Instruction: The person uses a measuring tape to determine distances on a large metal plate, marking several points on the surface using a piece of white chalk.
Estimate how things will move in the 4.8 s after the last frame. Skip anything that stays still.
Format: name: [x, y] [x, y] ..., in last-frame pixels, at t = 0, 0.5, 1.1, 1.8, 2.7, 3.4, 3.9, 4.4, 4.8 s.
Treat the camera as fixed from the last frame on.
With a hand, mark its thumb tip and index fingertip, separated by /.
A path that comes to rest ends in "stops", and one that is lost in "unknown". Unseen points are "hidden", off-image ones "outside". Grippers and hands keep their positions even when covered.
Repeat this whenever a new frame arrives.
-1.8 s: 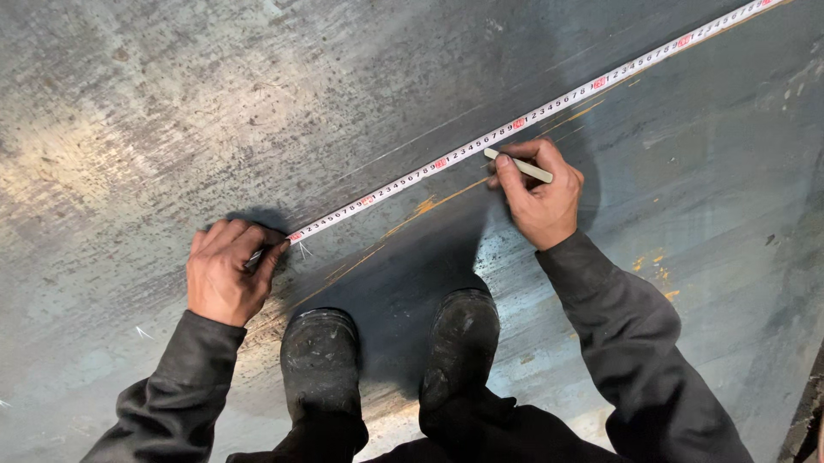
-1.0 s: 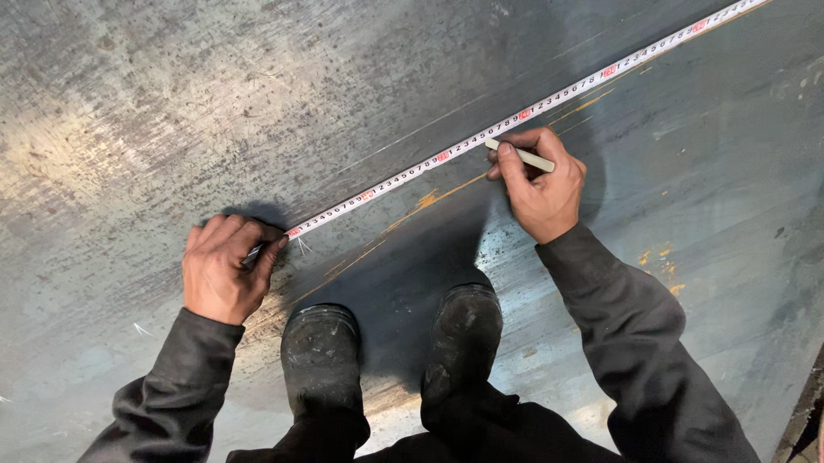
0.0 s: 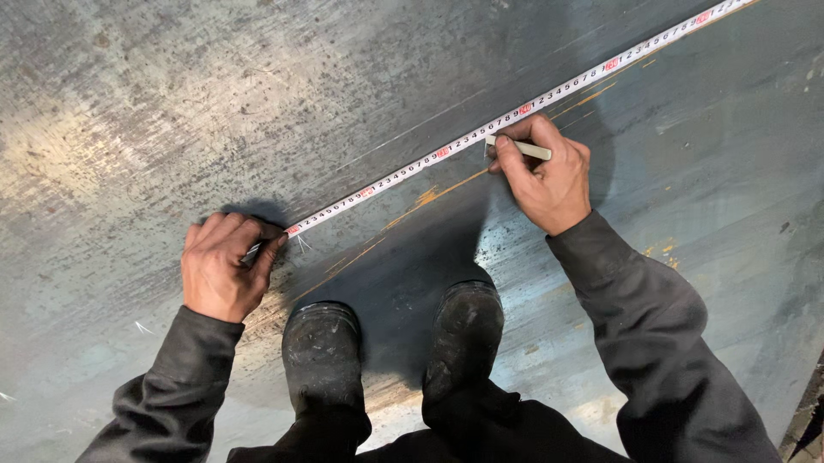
white measuring tape strip with red marks: [525, 109] [526, 108] [506, 119] [520, 117] [571, 98] [574, 86] [575, 88] [623, 62] [577, 84]
white chalk stick: [519, 147] [521, 149] [594, 239] outside [753, 281] [788, 208] [823, 135] [793, 130] [795, 125]
left hand: [282, 243]/[273, 238] [284, 242]/[274, 238] [287, 239]/[277, 234] [324, 217]/[307, 203] [466, 147]/[458, 135] [469, 144]/[459, 135] [470, 147]/[461, 138] [474, 147]/[462, 143] [468, 147]/[456, 139]
right hand: [503, 138]/[505, 143] [505, 139]/[508, 146] [567, 240]/[571, 247] [708, 445]/[701, 440] [728, 272]/[718, 260] [755, 205]/[747, 195] [796, 124]/[789, 128] [772, 120]/[766, 114] [767, 123]/[758, 119]

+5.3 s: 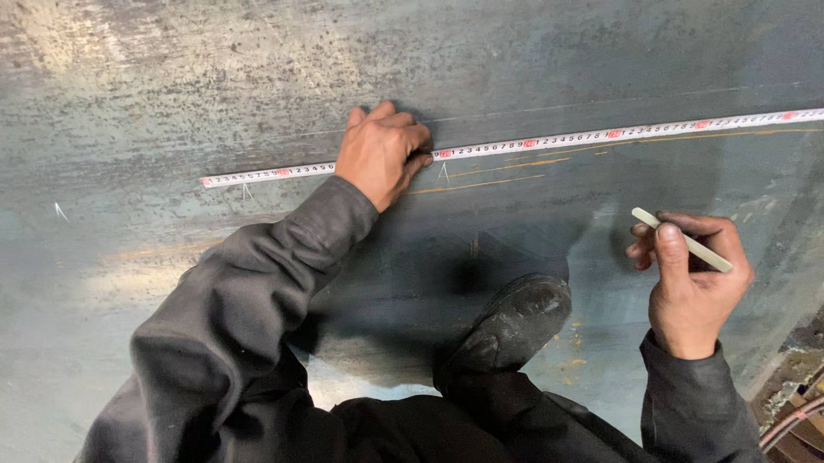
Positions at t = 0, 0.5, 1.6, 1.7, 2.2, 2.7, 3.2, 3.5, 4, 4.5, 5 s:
white measuring tape strip with red marks: [525, 144] [529, 143] [603, 137] stops
white chalk stick: [682, 240] [687, 235] [700, 166] [699, 161] [692, 159] [699, 163] [694, 163] [692, 161] [690, 158] [690, 154] [698, 154]
right hand: [668, 224]/[667, 229] [671, 218]/[669, 223] [690, 153]/[687, 154] [688, 148]/[685, 151] [679, 147]/[676, 149] [690, 148]/[688, 152] [687, 148]/[684, 153] [684, 146]/[681, 151] [681, 144]/[677, 147] [682, 141]/[677, 151] [689, 138]/[684, 143]

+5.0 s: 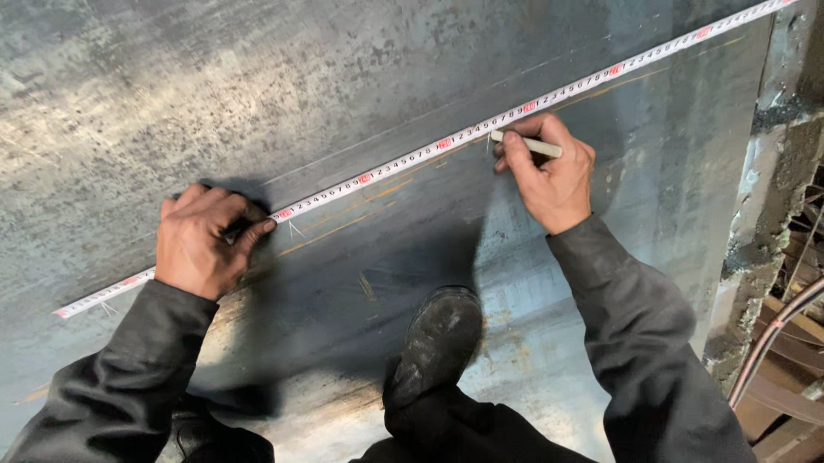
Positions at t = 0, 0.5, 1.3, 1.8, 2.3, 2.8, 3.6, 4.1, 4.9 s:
white measuring tape strip with red marks: [444, 144] [444, 145] [443, 144] [481, 140] [483, 127] [491, 134] [487, 128] stops
white chalk stick: [528, 144] [523, 145] [540, 288] [618, 308] outside outside outside outside [812, 152]
left hand: [272, 228]/[259, 223] [274, 229]/[259, 223] [276, 227]/[262, 220] [342, 198]/[326, 173] [459, 147]/[450, 126] [468, 144]/[462, 134] [463, 139]/[453, 130] stops
right hand: [512, 131]/[513, 135] [507, 135]/[509, 139] [517, 291]/[520, 294] [600, 304]/[594, 305] outside outside/[805, 445] outside [814, 166]/[800, 178] [788, 144]/[783, 158]

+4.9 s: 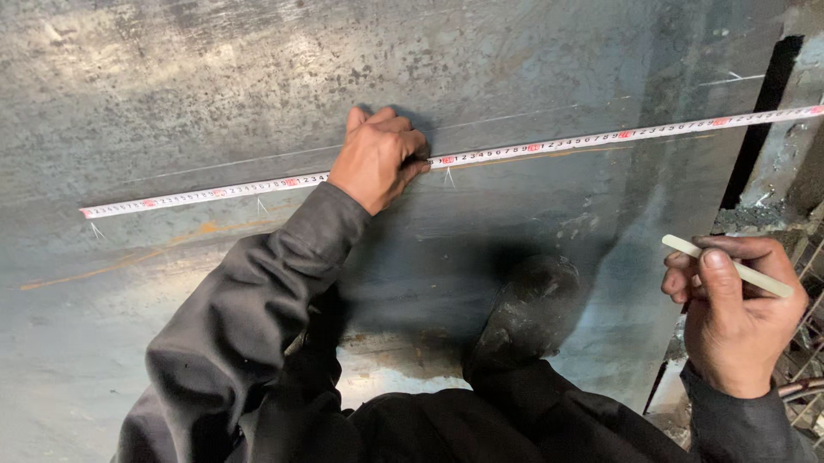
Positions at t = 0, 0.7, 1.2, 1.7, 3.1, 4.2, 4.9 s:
white measuring tape strip with red marks: [448, 161] [452, 159] [476, 157] [484, 156] [484, 157] [482, 159] [420, 181]
white chalk stick: [727, 266] [720, 249] [733, 197] [712, 161] [727, 166] [702, 152] [720, 244]
left hand: [429, 168]/[420, 157] [427, 169]/[418, 158] [428, 171]/[418, 162] [427, 169]/[416, 161] [426, 166]/[415, 158] [428, 171]/[421, 164] [396, 179]/[383, 163]
right hand: [708, 253]/[705, 265] [706, 235]/[705, 235] [714, 185]/[717, 181] [698, 148]/[698, 149] [711, 145]/[705, 153] [684, 153]/[688, 156] [700, 246]/[711, 210]

